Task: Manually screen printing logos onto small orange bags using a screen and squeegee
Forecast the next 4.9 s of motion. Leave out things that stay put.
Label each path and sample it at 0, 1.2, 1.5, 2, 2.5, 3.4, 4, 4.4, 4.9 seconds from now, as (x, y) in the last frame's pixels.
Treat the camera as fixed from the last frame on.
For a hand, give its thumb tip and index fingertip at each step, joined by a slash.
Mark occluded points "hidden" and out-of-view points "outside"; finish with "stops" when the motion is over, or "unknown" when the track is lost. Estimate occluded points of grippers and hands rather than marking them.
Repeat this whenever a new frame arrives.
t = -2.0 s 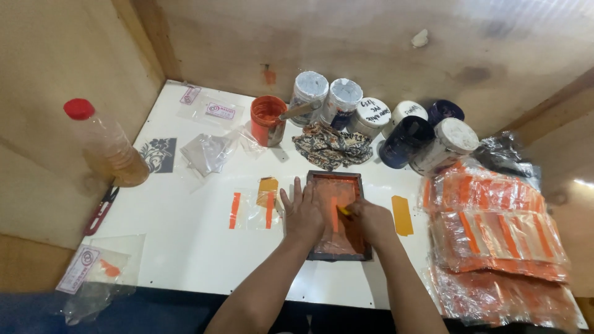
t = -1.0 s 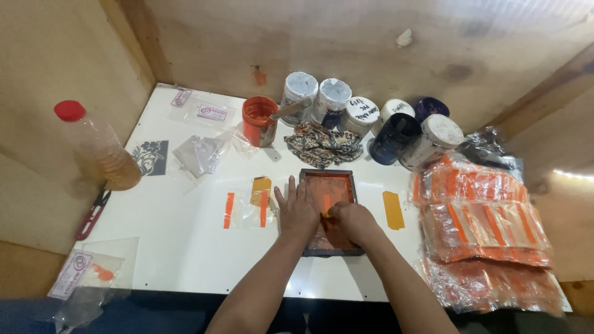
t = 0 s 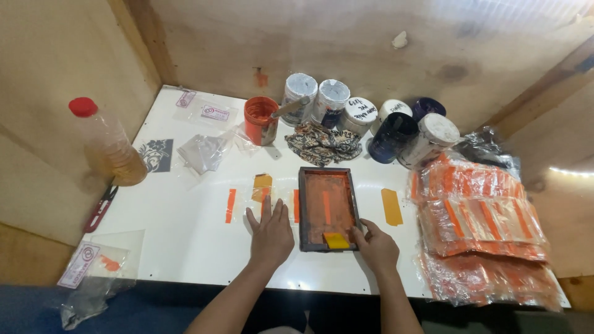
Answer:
small dark-framed printing screen: (329, 210) (366, 201) (368, 202) stops
patterned cloth rag: (323, 144) (323, 144) (323, 144) (323, 144) (319, 142) (313, 280) (322, 288) (322, 291) (322, 284)
left hand: (286, 223)/(284, 205) (283, 227)/(282, 213) (287, 224)/(281, 211) (258, 230)/(258, 215) (276, 238)/(273, 224) (262, 227)/(265, 217) (314, 243)/(318, 248) (330, 251)/(322, 254) (312, 242)/(323, 236)
right hand: (355, 228)/(363, 221) (391, 219)/(389, 216) (392, 219)/(396, 216) (351, 197)/(353, 191) (308, 159)/(321, 136) (323, 247)/(325, 253) (345, 250)/(349, 260) (341, 251)/(337, 256) (334, 247)/(329, 241)

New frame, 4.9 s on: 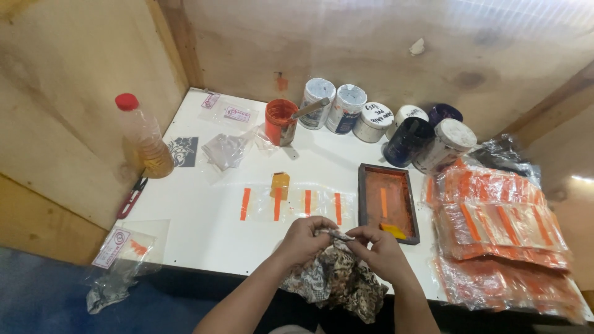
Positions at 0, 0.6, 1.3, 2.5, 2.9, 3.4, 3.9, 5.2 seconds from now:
patterned cloth rag: (336, 276) (336, 272) (340, 273) (339, 274) (331, 272) (331, 271) (331, 271) (332, 265)
left hand: (328, 236)/(339, 231) (329, 226)/(321, 239) (329, 234)/(325, 246) (318, 241)/(325, 233) (324, 248)/(317, 222) (319, 251)/(318, 221) (325, 252)/(318, 222) (327, 251)/(320, 219)
right hand: (348, 243)/(344, 238) (356, 226)/(357, 240) (347, 236)/(340, 219) (341, 233)/(338, 226) (325, 217)/(318, 212) (323, 223)/(318, 225) (319, 225)/(317, 227) (328, 217)/(318, 197)

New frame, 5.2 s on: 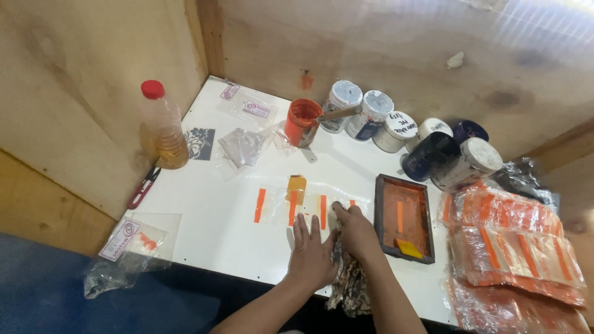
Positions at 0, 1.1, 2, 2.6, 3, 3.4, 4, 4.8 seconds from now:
patterned cloth rag: (349, 280) (349, 277) (360, 297) (357, 297) (357, 298) (361, 287) (358, 300) (374, 279)
left hand: (341, 262)/(336, 229) (340, 258)/(337, 228) (364, 273)/(348, 235) (359, 285)/(350, 247) (359, 286)/(350, 245) (354, 280)/(350, 248) (352, 281)/(347, 246) (358, 280)/(352, 239)
right hand: (344, 227)/(335, 205) (355, 222)/(349, 194) (374, 253)/(368, 229) (367, 261)/(347, 240) (356, 251)/(349, 232) (367, 230)/(355, 210) (343, 252)/(331, 235) (389, 235)/(379, 213)

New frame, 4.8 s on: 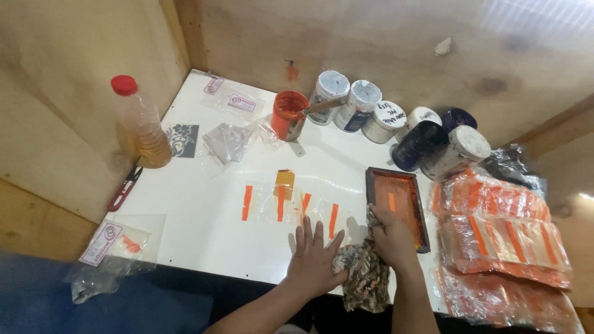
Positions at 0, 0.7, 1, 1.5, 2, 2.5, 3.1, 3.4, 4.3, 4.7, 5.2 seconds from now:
patterned cloth rag: (365, 271) (369, 289) (370, 293) (382, 302) (355, 282) (353, 277) (346, 282) (344, 287) (355, 278) (333, 268) (329, 264)
clear plastic strip with orange stripes: (293, 208) (293, 207) (294, 206) (314, 210) stops
left hand: (349, 273)/(342, 232) (358, 275)/(348, 249) (373, 267)/(350, 230) (385, 269)/(389, 246) (343, 263)/(339, 230) (348, 262)/(340, 224) (331, 260)/(327, 235) (335, 263)/(330, 227) (319, 268)/(337, 230) (294, 258)/(312, 223) (297, 263)/(312, 223)
right hand: (379, 227)/(369, 205) (387, 264)/(374, 236) (388, 269)/(378, 242) (400, 270)/(395, 243) (355, 236)/(341, 217) (344, 228)/(337, 213) (328, 222)/(326, 213) (321, 237)/(322, 227) (345, 233)/(340, 222) (323, 218)/(323, 206) (320, 219)/(321, 221)

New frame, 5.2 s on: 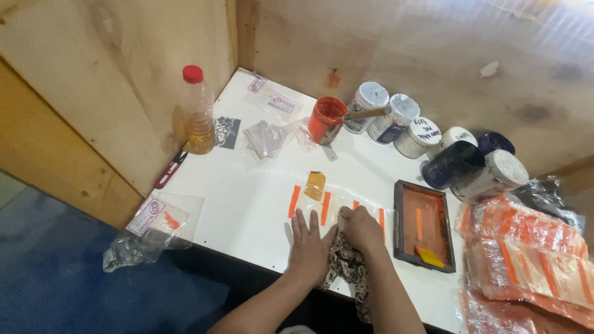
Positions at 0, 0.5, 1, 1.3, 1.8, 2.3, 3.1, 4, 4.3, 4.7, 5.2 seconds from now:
patterned cloth rag: (350, 267) (343, 275) (346, 265) (343, 277) (345, 265) (347, 259) (340, 273) (340, 252) (337, 259) (327, 262) (319, 258)
left hand: (318, 262)/(336, 225) (319, 268)/(332, 222) (326, 258)/(335, 226) (328, 254)/(333, 226) (326, 260)/(336, 226) (325, 253)/(337, 223) (311, 263)/(315, 239) (319, 257)/(324, 235) (305, 260)/(313, 220) (302, 270)/(304, 216) (301, 265)/(305, 211)
right hand: (345, 222)/(346, 224) (339, 235)/(335, 240) (338, 209)/(334, 206) (334, 226)/(332, 228) (338, 219)/(334, 206) (348, 213)/(347, 188) (326, 228)/(315, 217) (332, 200)/(330, 187) (328, 215)/(321, 199) (315, 220)/(301, 211) (310, 220)/(299, 225)

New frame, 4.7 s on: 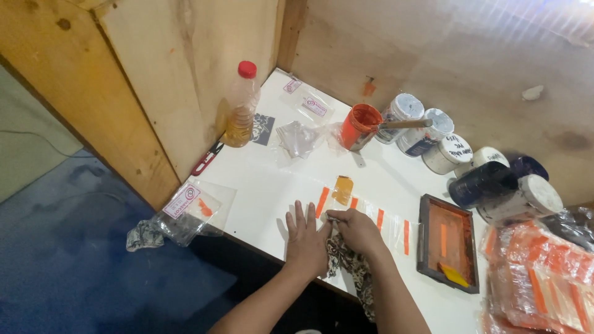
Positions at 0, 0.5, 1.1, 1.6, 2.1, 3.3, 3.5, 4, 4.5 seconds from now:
patterned cloth rag: (351, 266) (344, 261) (347, 265) (345, 263) (346, 255) (376, 304) (382, 286) (265, 223) (264, 187)
left hand: (323, 271)/(330, 218) (323, 267)/(332, 213) (325, 267)/(328, 222) (325, 266)/(332, 215) (322, 256)/(331, 218) (369, 259)/(367, 235) (404, 294)/(394, 248) (287, 175)/(280, 176) (334, 188)/(336, 184)
right hand: (343, 223)/(328, 213) (338, 223)/(326, 226) (334, 223)/(322, 221) (337, 215)/(324, 210) (353, 206)/(343, 195) (382, 262)/(378, 257) (403, 248)/(401, 244) (419, 233)/(418, 228) (399, 228)/(397, 226)

